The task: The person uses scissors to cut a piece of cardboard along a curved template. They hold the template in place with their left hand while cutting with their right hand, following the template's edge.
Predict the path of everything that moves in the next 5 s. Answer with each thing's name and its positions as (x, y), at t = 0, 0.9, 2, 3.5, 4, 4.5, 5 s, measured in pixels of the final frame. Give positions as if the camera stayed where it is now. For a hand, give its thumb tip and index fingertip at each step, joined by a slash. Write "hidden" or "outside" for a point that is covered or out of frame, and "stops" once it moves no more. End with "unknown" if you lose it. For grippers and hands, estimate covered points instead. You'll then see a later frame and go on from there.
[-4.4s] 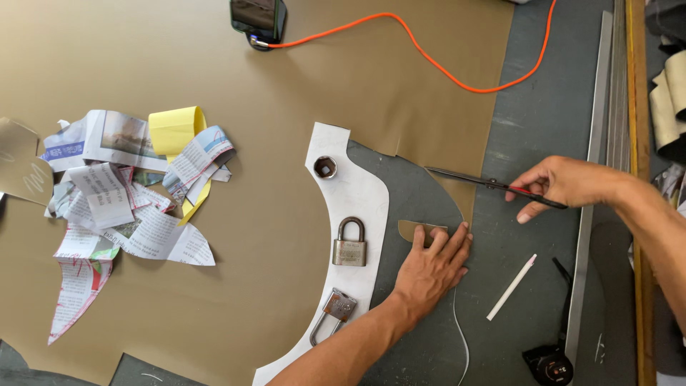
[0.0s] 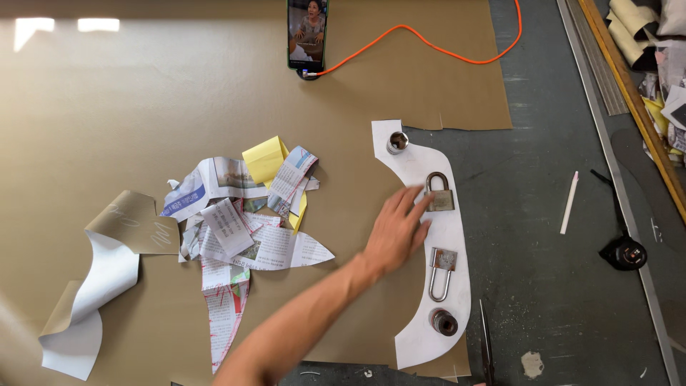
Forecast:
scissors with red and black handles: (487, 348) outside outside hidden hidden hidden outside
triangular tan offcut: (450, 363) (450, 363) (450, 363) (450, 363) (450, 363) (460, 381) outside
left hand: (427, 224)/(432, 193) outside/(398, 369) (445, 373)/(476, 334) (440, 288)/(436, 258) (461, 348)/(444, 304) (442, 377)/(450, 342) (412, 359)/(430, 340)
right hand: (461, 385)/(461, 369) outside outside unknown

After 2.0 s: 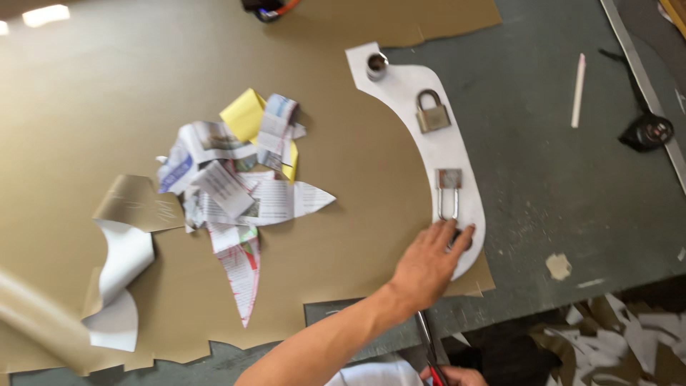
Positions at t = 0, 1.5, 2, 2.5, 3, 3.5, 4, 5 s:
scissors with red and black handles: (431, 352) hidden hidden hidden (389, 383) (355, 332) (361, 318) (369, 305)
silver padlock with long shackle: (448, 191) (441, 185) (440, 174) stops
triangular tan offcut: (475, 279) (475, 279) (475, 279) (470, 269) (466, 260) stops
left hand: (447, 265)/(472, 222) (436, 190)/(429, 162) (458, 237)/(438, 200) (448, 271)/(453, 240) (415, 258)/(433, 241) (405, 263)/(431, 244) (402, 261)/(429, 242) (407, 265)/(430, 243)

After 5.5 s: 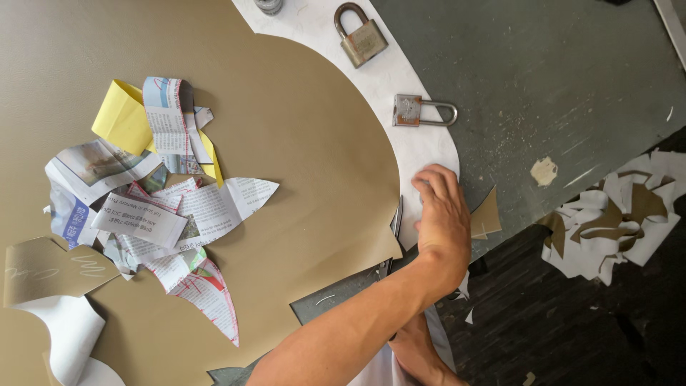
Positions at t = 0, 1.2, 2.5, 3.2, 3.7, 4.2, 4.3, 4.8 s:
scissors with red and black handles: (390, 255) (418, 238) (431, 206) (433, 203) (429, 201) (429, 199) (430, 199) (430, 188)
silver padlock with long shackle: (421, 112) (421, 112) (404, 118) (424, 119) (427, 123) stops
left hand: (415, 225)/(425, 190) (466, 218)/(453, 187) (450, 149)/(433, 108) (443, 146)/(425, 117) (445, 151)/(431, 121) (446, 153)/(431, 121) (447, 151)/(430, 122) (450, 147)/(434, 125)
right hand: (374, 313)/(374, 291) (429, 293)/(425, 278) (441, 247)/(447, 246) (445, 248)/(451, 246) (443, 245)/(452, 247) (444, 245)/(450, 245) (445, 243)/(454, 244) (449, 231)/(456, 229)

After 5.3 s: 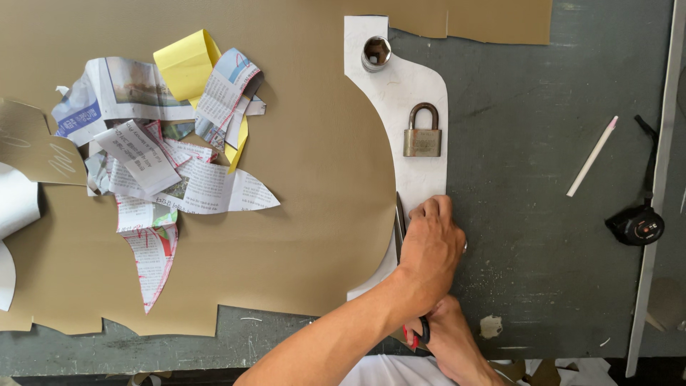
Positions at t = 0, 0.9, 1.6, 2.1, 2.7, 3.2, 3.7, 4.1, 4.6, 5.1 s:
scissors with red and black handles: (405, 268) (406, 284) (406, 264) (408, 258) (408, 252) (413, 238) (415, 223) (415, 209) (415, 192) (415, 187)
left hand: (442, 254)/(434, 233) (421, 176)/(435, 123) (403, 139)/(409, 106) (374, 154)/(391, 127) (374, 152)/(389, 128) (374, 151)/(388, 127) (371, 151)/(386, 125) (365, 138)/(379, 106) (351, 102)/(363, 77) (350, 105)/(364, 79)
right hand: (401, 319)/(410, 329) (390, 296)/(390, 298) (388, 295)/(390, 296) (391, 290)/(392, 292) (392, 285)/(395, 286) (398, 271)/(399, 268) (403, 258)/(405, 256) (404, 245)/(407, 243) (408, 231)/(409, 227) (411, 226)/(411, 222)

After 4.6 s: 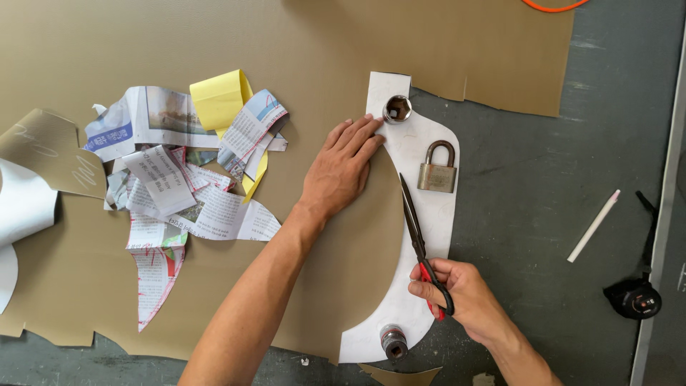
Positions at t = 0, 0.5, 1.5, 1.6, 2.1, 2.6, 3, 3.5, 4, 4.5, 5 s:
scissors with red and black handles: (420, 249) (421, 243) (422, 233) (425, 230) (425, 212) (430, 201) (429, 197) (427, 190) (427, 182) (425, 176) (425, 175)
left hand: (367, 158)/(381, 138) (366, 160)/(381, 139) (365, 159)/(380, 133) (365, 158)/(380, 133) (364, 156)/(377, 124) (366, 151)/(375, 120) (364, 152)/(373, 117) (352, 149)/(366, 104) stops
right hand: (410, 287)/(411, 282) (414, 283)/(413, 278) (417, 268)/(418, 263) (419, 268)/(420, 262) (421, 253)/(422, 247) (428, 244)/(430, 235) (429, 238)/(432, 232) (428, 232)/(431, 225) (430, 224)/(435, 216) (427, 219)/(432, 211) (428, 215)/(433, 210)

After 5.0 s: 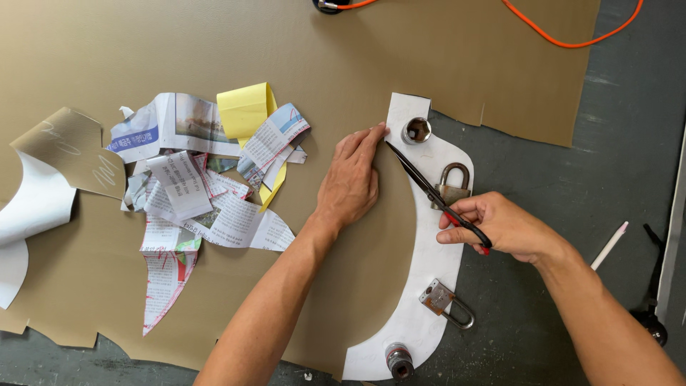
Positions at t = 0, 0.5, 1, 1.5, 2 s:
scissors with red and black handles: (437, 199) (438, 197) (439, 196) (437, 197) (407, 211)
right hand: (440, 239)/(444, 235) (440, 236)/(444, 230) (442, 235)/(444, 229) (440, 236)/(444, 229) (398, 244)/(403, 244)

